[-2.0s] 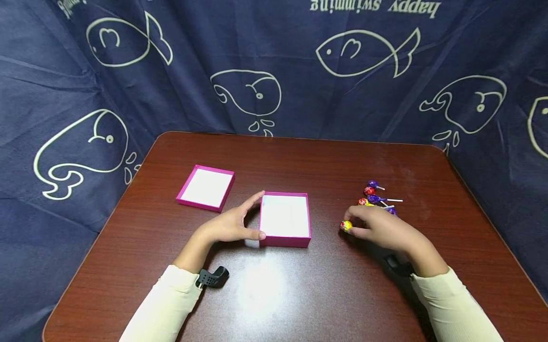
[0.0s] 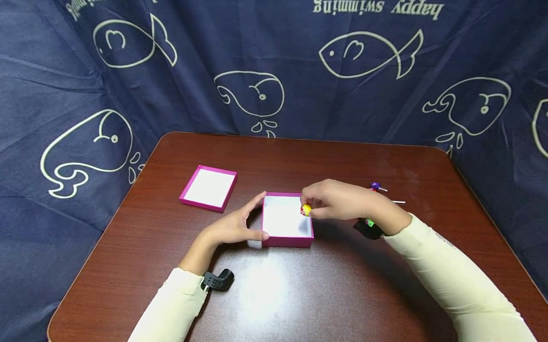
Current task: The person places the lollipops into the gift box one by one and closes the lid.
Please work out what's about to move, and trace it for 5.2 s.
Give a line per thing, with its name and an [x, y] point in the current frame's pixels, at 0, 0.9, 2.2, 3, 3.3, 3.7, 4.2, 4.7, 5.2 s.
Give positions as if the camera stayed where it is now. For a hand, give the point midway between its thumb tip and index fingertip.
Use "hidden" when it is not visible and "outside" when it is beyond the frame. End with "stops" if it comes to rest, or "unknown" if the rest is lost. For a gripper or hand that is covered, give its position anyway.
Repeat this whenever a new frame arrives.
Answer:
yellow lollipop: [306, 210] [275, 212] [269, 227] [270, 232] stops
right hand: [313, 213] [282, 213] [276, 227] [276, 233] [276, 234] [278, 224] [309, 204] [350, 212] [370, 223]

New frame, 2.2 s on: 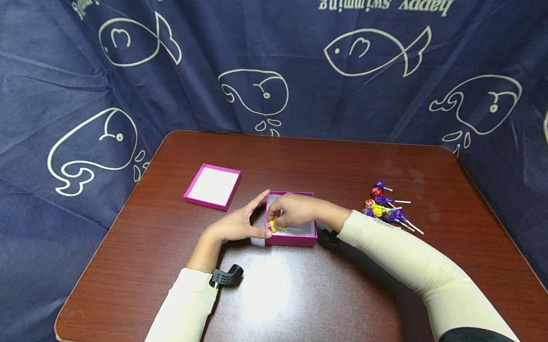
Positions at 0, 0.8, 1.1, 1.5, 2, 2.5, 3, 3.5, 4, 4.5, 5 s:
right hand: [280, 226] [280, 232] [280, 233] [282, 224] [313, 204] [354, 212] [375, 223] [382, 226] [380, 229] [378, 228] [370, 227]

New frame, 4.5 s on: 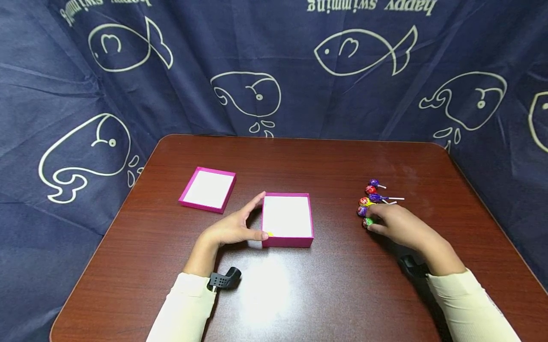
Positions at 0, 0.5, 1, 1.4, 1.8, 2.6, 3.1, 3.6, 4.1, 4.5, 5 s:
green lollipop: [367, 223] [359, 220] [348, 218] [335, 215] [324, 213] [300, 213] [281, 213] [275, 223] [276, 229] stops
right hand: [372, 225] [365, 224] [353, 222] [341, 217] [332, 216] [306, 215] [288, 215] [282, 224] [282, 228] stops

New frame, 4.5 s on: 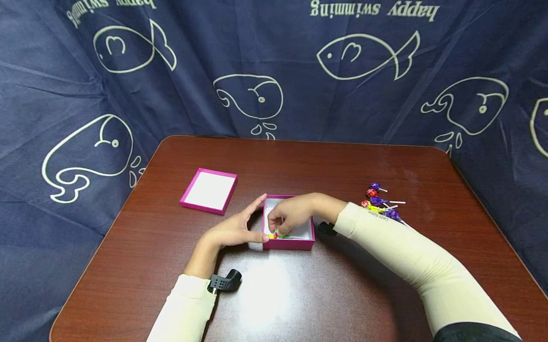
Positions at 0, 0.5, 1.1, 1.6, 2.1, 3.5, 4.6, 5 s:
right hand: [284, 234] [284, 235] [284, 233] [284, 233] [284, 234] [330, 203] [364, 210] [366, 212]

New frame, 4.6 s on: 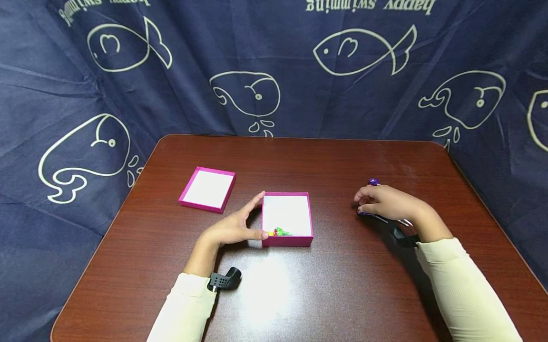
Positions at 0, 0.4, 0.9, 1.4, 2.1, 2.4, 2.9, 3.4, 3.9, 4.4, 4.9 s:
purple lollipop: [360, 212] [361, 211] [362, 211] [360, 211] [350, 209] [346, 208] [339, 202] [327, 199] [309, 199] [289, 198] [278, 210]
right hand: [362, 206] [364, 208] [364, 211] [364, 213] [355, 209] [351, 207] [343, 202] [332, 200] [315, 200] [295, 199] [283, 211]

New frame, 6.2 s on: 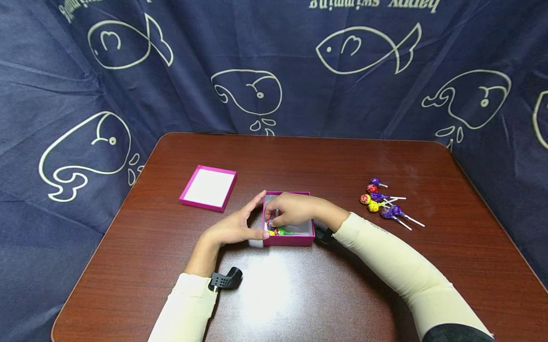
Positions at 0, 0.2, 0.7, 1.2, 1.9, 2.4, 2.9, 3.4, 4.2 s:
right hand: [276, 225] [276, 226] [276, 225] [276, 223] [276, 225] [282, 211] [317, 197] [356, 198] [378, 206]

